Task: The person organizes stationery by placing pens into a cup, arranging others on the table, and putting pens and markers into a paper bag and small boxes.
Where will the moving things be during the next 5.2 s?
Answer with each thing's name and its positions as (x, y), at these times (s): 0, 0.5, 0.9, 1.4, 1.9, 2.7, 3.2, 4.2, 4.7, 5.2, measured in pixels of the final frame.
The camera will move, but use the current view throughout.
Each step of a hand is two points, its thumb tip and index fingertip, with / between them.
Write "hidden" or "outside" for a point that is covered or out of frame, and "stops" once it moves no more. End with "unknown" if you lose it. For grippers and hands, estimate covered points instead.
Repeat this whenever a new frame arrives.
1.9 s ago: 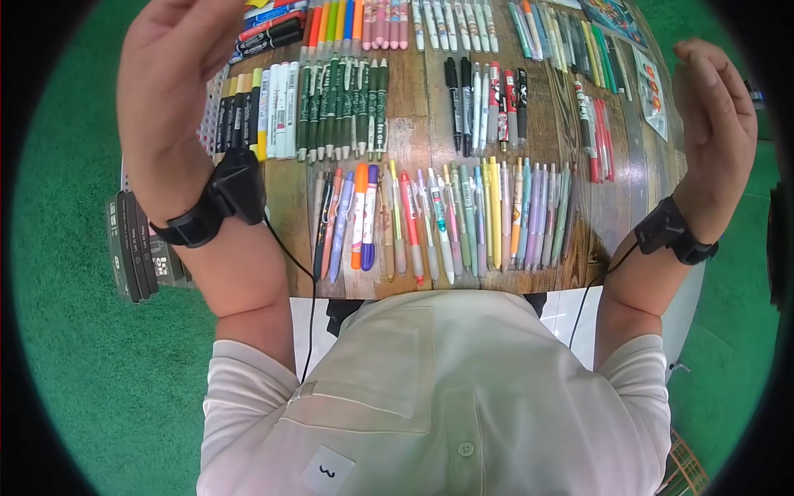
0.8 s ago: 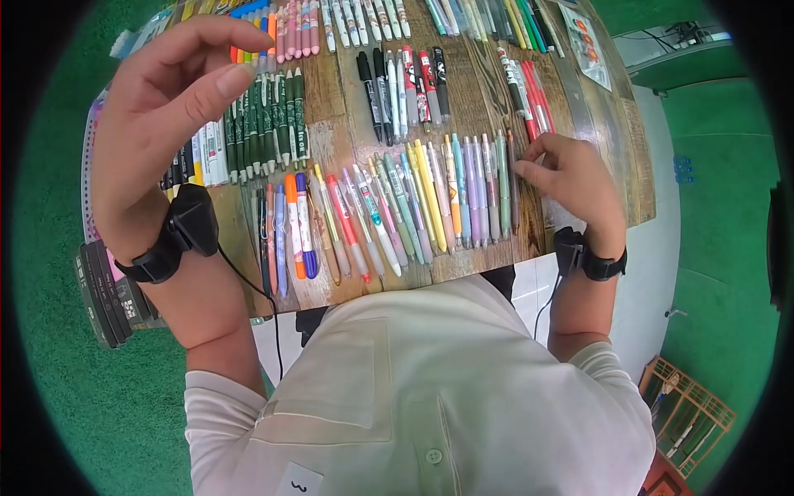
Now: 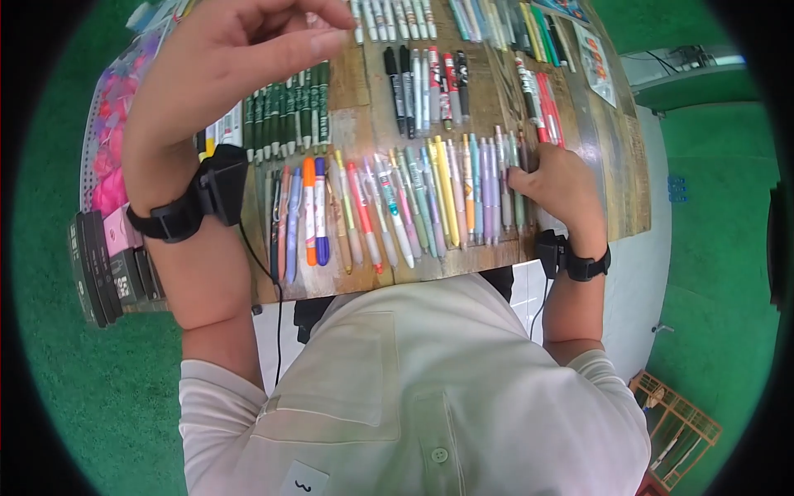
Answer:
pale green and brown pens: (521, 188) (527, 183) (535, 152) (415, 114) (375, 60) (352, 21) outside outside (522, 146) (520, 176)
left hand: (324, 47)/(340, 26) (328, 36)/(335, 24) (356, 51)/(364, 37) (429, 58)/(410, 50) (386, 14)/(378, 10) outside unknown
right hand: (514, 174)/(540, 172) (527, 169)/(544, 168) (538, 145)/(548, 141) (414, 81)/(423, 86) (364, 60)/(380, 72) (383, 79)/(398, 73) outside unknown

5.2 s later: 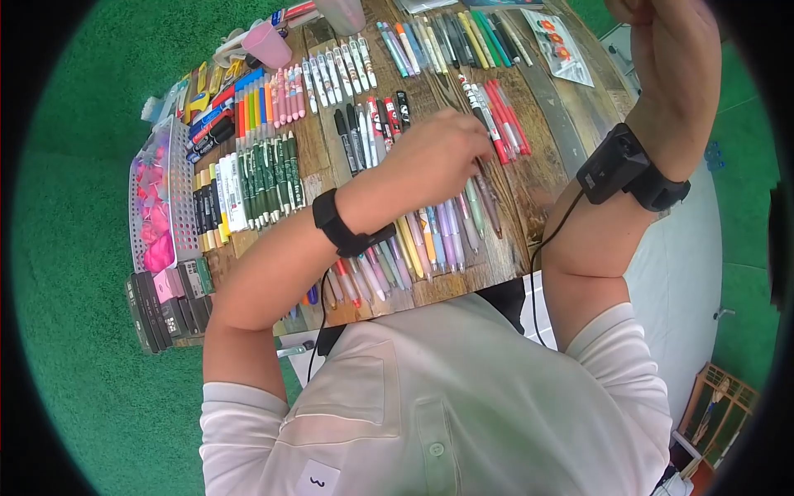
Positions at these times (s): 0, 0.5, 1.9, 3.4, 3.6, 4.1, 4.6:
pale green and brown pens: (480, 197) (478, 214) (473, 194) stops
green and teal markers: (493, 40) (493, 40) (493, 40) (490, 30) (491, 27) (419, 29) outside
left hand: (472, 171)/(483, 159) (463, 213)/(483, 197) (510, 161)/(475, 103) (484, 111)/(467, 109) (466, 80)/(458, 90) outside outside

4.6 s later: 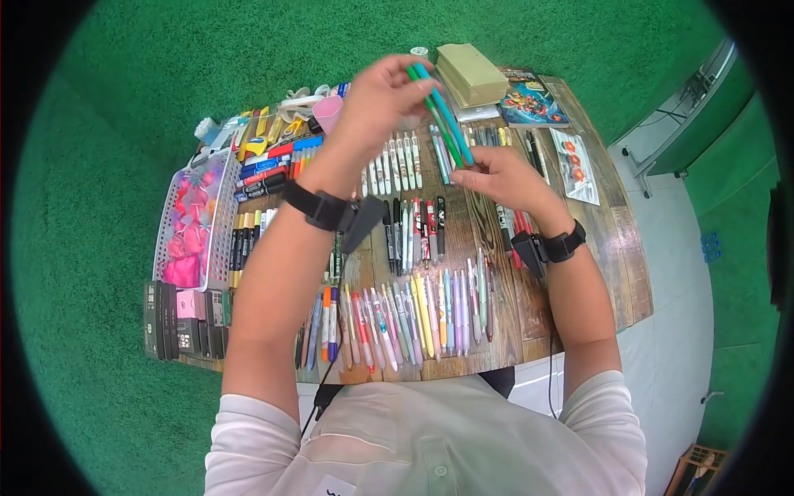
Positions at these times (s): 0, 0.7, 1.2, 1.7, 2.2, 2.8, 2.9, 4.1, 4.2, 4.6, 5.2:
green and teal markers: (440, 115) (389, 42) (394, 62) hidden hidden hidden hidden hidden hidden hidden hidden
white and black pen: (538, 155) (538, 155) (538, 155) (538, 155) (538, 155) (538, 155) (538, 155) (534, 150) (533, 151) (530, 150) (503, 118)
left hand: (429, 78)/(427, 64) (390, 23)/(391, 8) (390, 55)/(398, 36) (408, 68)/(428, 38) (421, 57)/(415, 31) (467, 80)/(462, 69) (468, 114)/(465, 106) (444, 167)/(442, 155) (441, 164)/(441, 153) (440, 165)/(439, 153) (459, 130)/(456, 125)
right hand: (457, 177)/(465, 177) (522, 136)/(528, 140) (553, 122)/(557, 131) (556, 124)/(560, 131) (567, 123)/(569, 125) (551, 139)/(557, 143) (543, 151)/(552, 152) (531, 163)/(544, 162) (531, 165)/(544, 163) (527, 159)/(535, 160) (514, 147)/(517, 153)

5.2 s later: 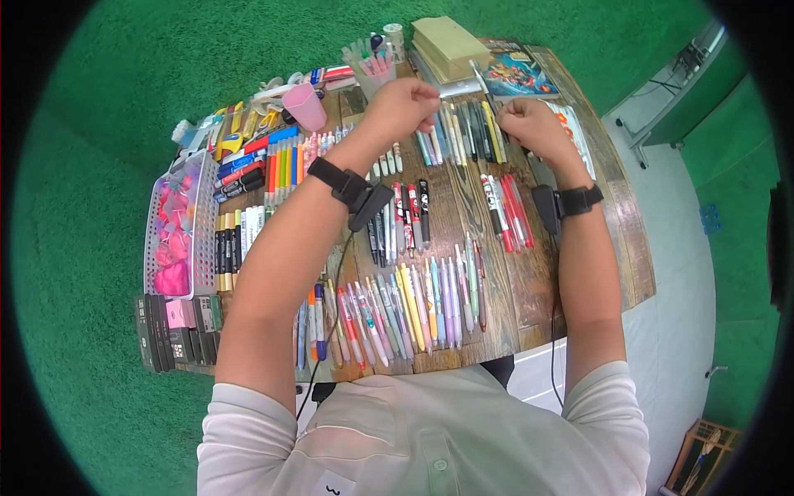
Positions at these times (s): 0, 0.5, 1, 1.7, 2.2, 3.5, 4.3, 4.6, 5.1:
white and black pen: (485, 91) (455, 91) (362, 4) (362, 46) hidden hidden hidden hidden hidden
left hand: (436, 107)/(434, 101) (444, 59)/(447, 49) outside (347, 39)/(359, 19) (383, 44)/(374, 27) (390, 51)/(387, 63) (407, 151)/(412, 139) (415, 153)/(423, 139) (418, 153)/(426, 138)
right hand: (499, 121)/(503, 128) (468, 130)/(474, 127) (498, 99)/(498, 103) (520, 85)/(520, 92) (546, 78)/(544, 82) (488, 145)/(501, 144) (498, 145)/(511, 146) (503, 134)/(508, 143) (511, 130)/(513, 138)

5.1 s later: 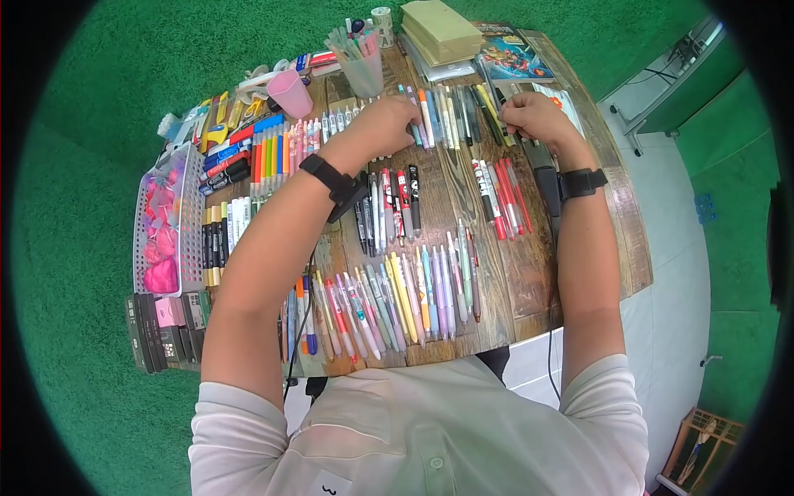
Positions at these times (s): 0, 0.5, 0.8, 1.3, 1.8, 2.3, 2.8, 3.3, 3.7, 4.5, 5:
pale yellow pen: (489, 114) (489, 114) (489, 114) (493, 113) (495, 108) (457, 95) (412, 112) (406, 123) stops
left hand: (407, 138)/(415, 122) (407, 139)/(415, 124) (408, 142)/(415, 124) (408, 141)/(416, 120) (408, 134)/(415, 116) (401, 110)/(403, 106) (413, 94)/(411, 102) (404, 102)/(394, 113) (401, 116)/(393, 103) (401, 105)/(398, 99) (403, 103)/(396, 96)
right hand: (504, 113)/(507, 121) (524, 120)/(534, 121) (520, 120)/(529, 120) (508, 128)/(512, 122) (506, 128)/(520, 128) (472, 125)/(486, 127) (442, 134)/(452, 134) (470, 105)/(483, 111) (485, 98)/(495, 102) (497, 88)/(505, 96) (498, 88)/(507, 97)

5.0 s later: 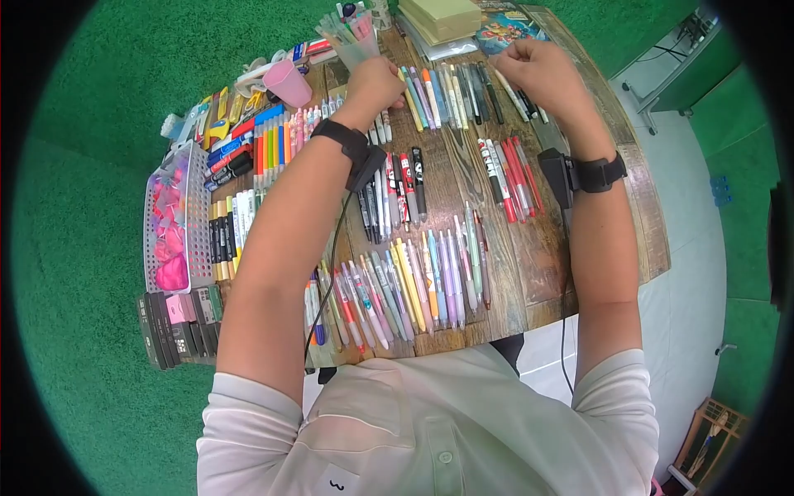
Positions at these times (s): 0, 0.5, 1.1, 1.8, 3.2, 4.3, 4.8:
left hand: (402, 84)/(395, 77) (329, 110)/(328, 101) (173, 229)/(184, 214) (176, 223)/(183, 218) (205, 208)/(214, 212) (213, 208)/(222, 211) (215, 206)/(225, 213)
right hand: (498, 62)/(509, 71) (464, 96)/(485, 98) (501, 118)/(503, 124) (552, 96)/(549, 103) (539, 99)/(541, 105) stops

